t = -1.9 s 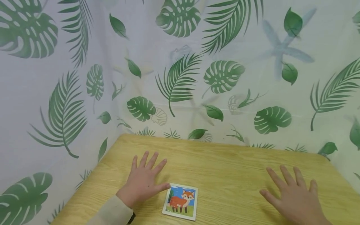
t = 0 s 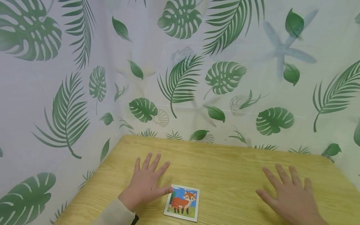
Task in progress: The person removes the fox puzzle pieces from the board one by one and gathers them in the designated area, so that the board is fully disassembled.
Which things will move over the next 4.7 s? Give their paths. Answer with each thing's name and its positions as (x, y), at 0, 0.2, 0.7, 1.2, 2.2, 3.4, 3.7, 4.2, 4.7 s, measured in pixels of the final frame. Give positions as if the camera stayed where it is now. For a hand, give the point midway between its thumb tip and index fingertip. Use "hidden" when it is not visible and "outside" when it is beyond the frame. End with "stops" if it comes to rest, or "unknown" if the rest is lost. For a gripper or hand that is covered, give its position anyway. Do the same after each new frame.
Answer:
fox face puzzle piece: (192, 196) (192, 196) (192, 196) (192, 196) (192, 196) (191, 195) (191, 195) (192, 193) (197, 190)
left hand: (178, 169) (180, 171) (182, 178) (185, 189) (186, 195) stops
right hand: (259, 174) (254, 175) (230, 175) (206, 180) (198, 188) (197, 187) (198, 187) (197, 185) (203, 180)

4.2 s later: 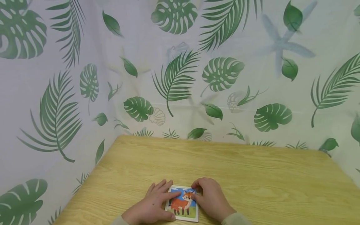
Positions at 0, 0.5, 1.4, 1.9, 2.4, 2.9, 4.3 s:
fox face puzzle piece: (191, 194) (196, 190) (217, 187) (227, 188) (235, 189) (246, 191) (255, 193)
right hand: (195, 185) (202, 179) (222, 176) (230, 176) (236, 178) (246, 179) (253, 182)

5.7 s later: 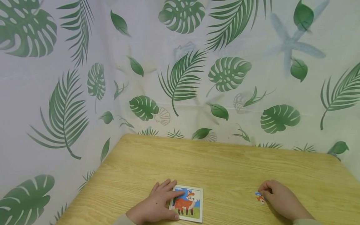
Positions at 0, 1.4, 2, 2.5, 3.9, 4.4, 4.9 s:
right hand: (258, 185) (255, 178) (242, 180) (229, 182) (204, 185) (198, 186) (197, 186)

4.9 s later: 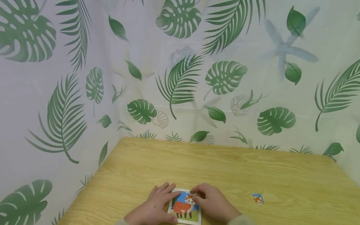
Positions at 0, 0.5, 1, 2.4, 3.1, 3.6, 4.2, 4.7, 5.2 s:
blue sky puzzle piece with fox ear: (184, 197) (184, 197) (184, 197) (184, 196) (184, 196) (184, 195) (184, 195) (186, 191) (193, 190)
right hand: (195, 188) (194, 190) (194, 190) (192, 189) (192, 189) (191, 187) (193, 186) (195, 182) (201, 181)

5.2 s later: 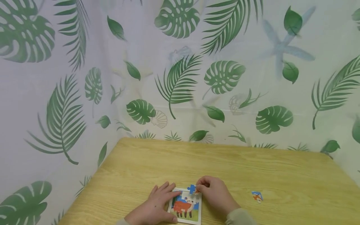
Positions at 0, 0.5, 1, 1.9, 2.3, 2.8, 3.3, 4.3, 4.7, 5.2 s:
blue sky puzzle piece with fox ear: (193, 189) (198, 189) (207, 189) (226, 187) (235, 186) (237, 191) stops
right hand: (200, 180) (206, 181) (214, 180) (229, 178) (238, 177) (239, 180) stops

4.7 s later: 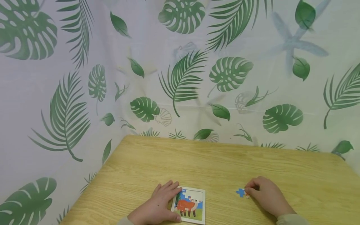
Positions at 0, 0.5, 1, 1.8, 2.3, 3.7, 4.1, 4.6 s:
right hand: (245, 183) (245, 183) (245, 179) (238, 178) (226, 179) (192, 184) (190, 186) (190, 187)

